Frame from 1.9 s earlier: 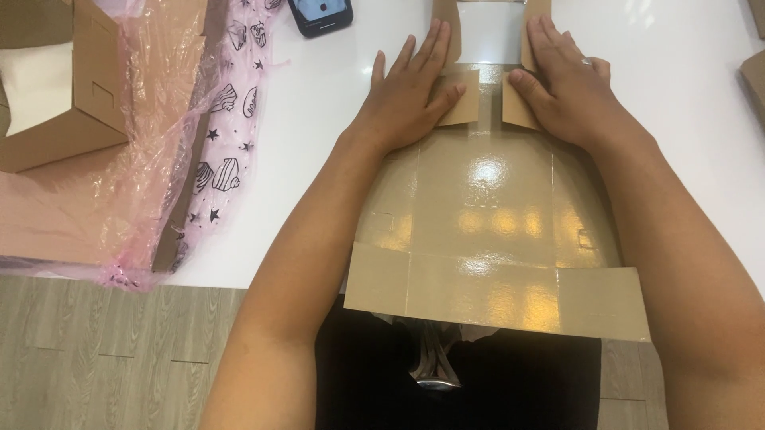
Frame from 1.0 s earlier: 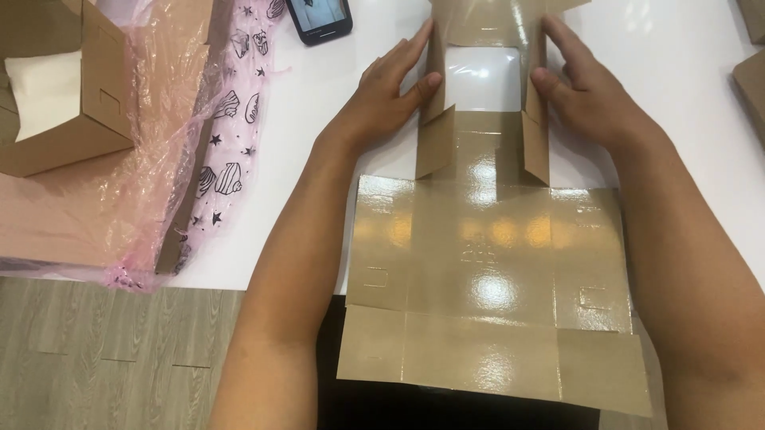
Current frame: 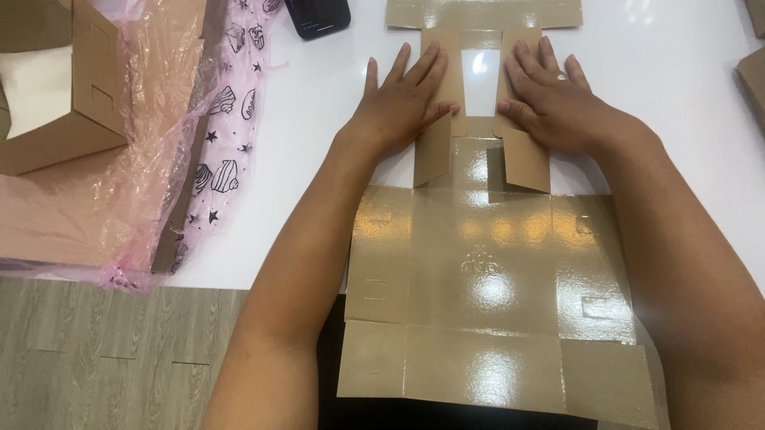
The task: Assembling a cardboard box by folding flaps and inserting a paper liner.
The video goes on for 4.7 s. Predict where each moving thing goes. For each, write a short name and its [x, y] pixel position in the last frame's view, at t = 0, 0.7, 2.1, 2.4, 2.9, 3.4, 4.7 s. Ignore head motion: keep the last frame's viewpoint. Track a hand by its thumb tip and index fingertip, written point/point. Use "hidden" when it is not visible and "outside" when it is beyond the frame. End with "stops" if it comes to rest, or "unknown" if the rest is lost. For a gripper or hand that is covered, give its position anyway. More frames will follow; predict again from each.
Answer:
flat brown cardboard box blank with window: [483, 195] [481, 212] [483, 215] [483, 219] [483, 231] [483, 232] [484, 223]
left hand: [456, 104]/[442, 55] [450, 99]/[440, 56] [446, 76]/[436, 34] [444, 80]/[443, 51] [446, 90]/[436, 36] [451, 85]/[436, 48] [395, 82]/[415, 42]
right hand: [504, 102]/[506, 58] [510, 97]/[508, 54] [512, 66]/[520, 32] [503, 81]/[502, 58] [506, 84]/[515, 45] [495, 88]/[510, 50] [593, 76]/[580, 21]

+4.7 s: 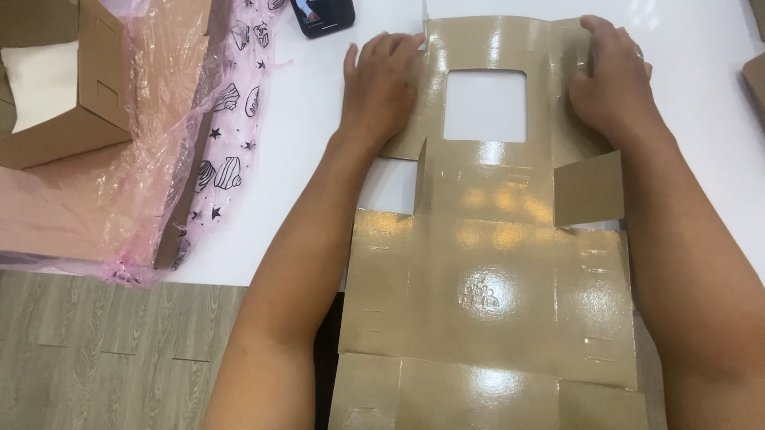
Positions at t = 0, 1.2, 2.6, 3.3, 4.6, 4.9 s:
flat brown cardboard box blank with window: [484, 223] [482, 240] [488, 259] [482, 258] [478, 260] [480, 240]
left hand: [397, 82]/[417, 42] [397, 74]/[414, 45] [429, 90]/[429, 68] [413, 86]/[413, 82] [418, 88]/[420, 99] [416, 55]/[416, 48]
right hand: [595, 78]/[583, 23] [554, 51]/[580, 9] [555, 90]/[559, 65] [553, 88]/[552, 76] [540, 97]/[522, 92] [548, 70]/[565, 21]

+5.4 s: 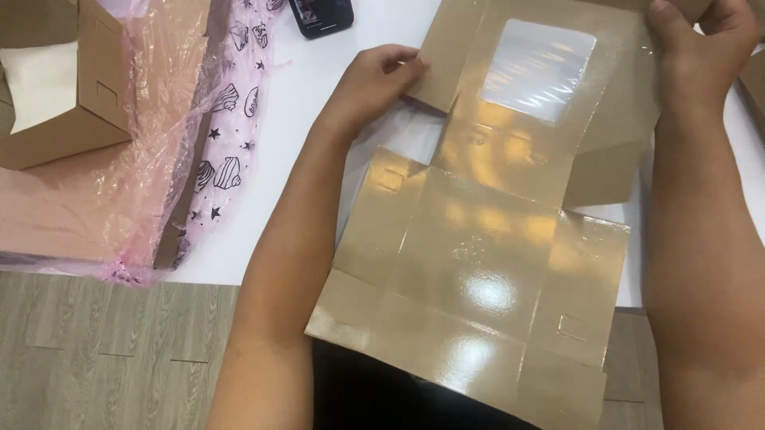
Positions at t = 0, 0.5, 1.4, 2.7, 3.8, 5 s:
flat brown cardboard box blank with window: [498, 185] [492, 124] [528, 94] [499, 44] [502, 48] [549, 26]
left hand: [424, 60]/[424, 62] [392, 19]/[400, 15] [437, 59]/[419, 29] [373, 3]/outside [407, 55]/[416, 21] [429, 62]/[448, 51]
right hand: [653, 6]/[669, 5] [633, 20]/[656, 2] [681, 18]/outside [622, 31]/[630, 1] [632, 20]/outside [506, 72]/[501, 64]

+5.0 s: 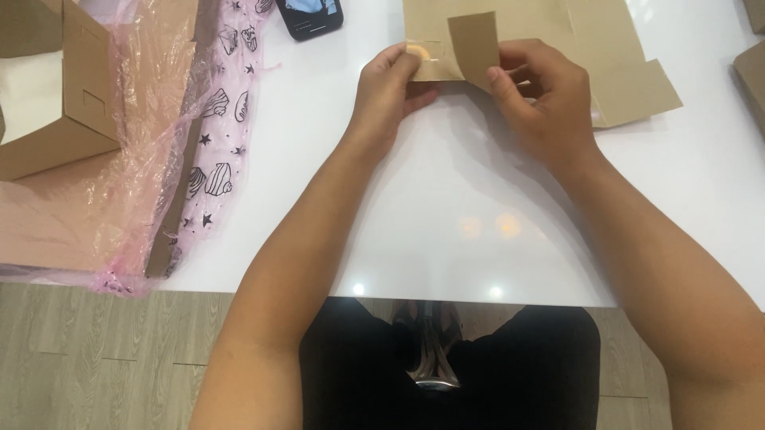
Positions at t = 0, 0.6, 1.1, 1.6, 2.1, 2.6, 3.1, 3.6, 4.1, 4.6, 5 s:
flat brown cardboard box blank with window: [538, 24] [541, 25] [540, 32] [535, 31] [522, 47] [534, 48] [557, 36] [543, 30] [543, 33] [550, 33] [550, 33]
left hand: [418, 63]/[437, 51] [438, 60]/[443, 52] [440, 55]/[446, 48] [422, 61]/[427, 54] [413, 78]/[419, 66] [440, 59]/[451, 50] [460, 72]/[468, 59] [450, 69]/[450, 32] [454, 74]/[449, 31] [455, 85]/[453, 44] [464, 82]/[459, 54]
right hand: [496, 72]/[490, 64] [514, 75]/[507, 38] [466, 108]/[474, 56] [491, 80]/[487, 57] [450, 118]/[458, 75] [457, 105]/[454, 73] [487, 75]/[495, 76] [473, 94]/[479, 76] [482, 82]/[480, 75] [472, 103]/[484, 102] [474, 93]/[483, 88]

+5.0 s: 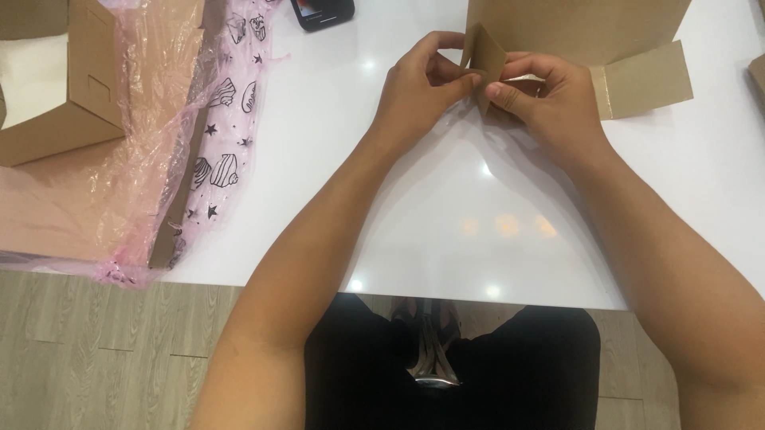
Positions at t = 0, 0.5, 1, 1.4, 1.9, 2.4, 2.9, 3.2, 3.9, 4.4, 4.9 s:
left hand: [478, 78]/[473, 48] [477, 81]/[472, 49] [479, 80]/[472, 44] [480, 71]/[465, 34] [485, 61]/[465, 46] [478, 56]/[459, 46] [484, 61]/[474, 43] [477, 65]/[476, 44] [487, 66]/[455, 14] [496, 79]/[479, 30] [493, 88]/[482, 29]
right hand: [487, 89]/[496, 84] [488, 88]/[500, 85] [489, 80]/[500, 78] [486, 84]/[496, 84] [493, 75]/[497, 75] [483, 77]/[487, 78] [483, 77]/[495, 70] [495, 68]/[494, 62] [497, 61]/[498, 58] [495, 58]/[500, 61] [496, 64]/[491, 56]

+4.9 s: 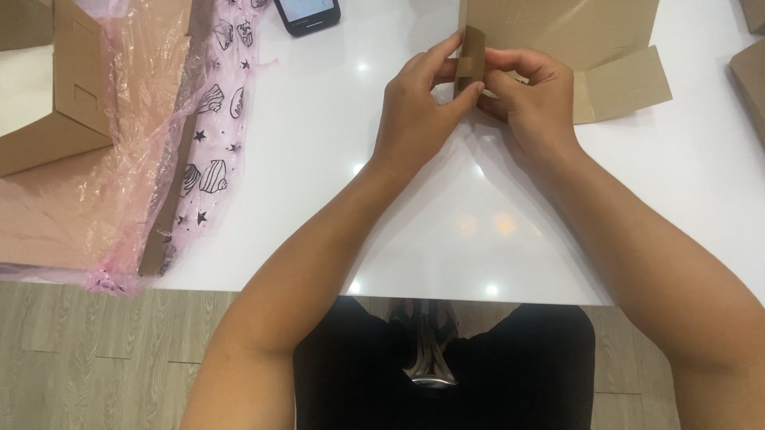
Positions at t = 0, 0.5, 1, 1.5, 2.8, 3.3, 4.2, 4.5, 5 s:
flat brown cardboard box blank with window: [556, 29] [557, 32] [552, 31] [555, 34] [517, 37] [517, 43] [496, 48] [499, 43] [505, 45]
left hand: [476, 89]/[464, 31] [470, 99]/[467, 35] [474, 95]/[482, 53] [472, 77]/[456, 26] [416, 31]/[419, 1] [444, 64]/[438, 20] [406, 78]/[404, 5] [409, 80]/outside [420, 56]/outside
right hand: [478, 65]/[474, 58] [477, 65]/[468, 60] [485, 65]/[478, 61] [478, 86]/[462, 62] [605, 27]/outside [586, 26]/outside [601, 5]/outside [599, 5]/outside [612, 7]/outside

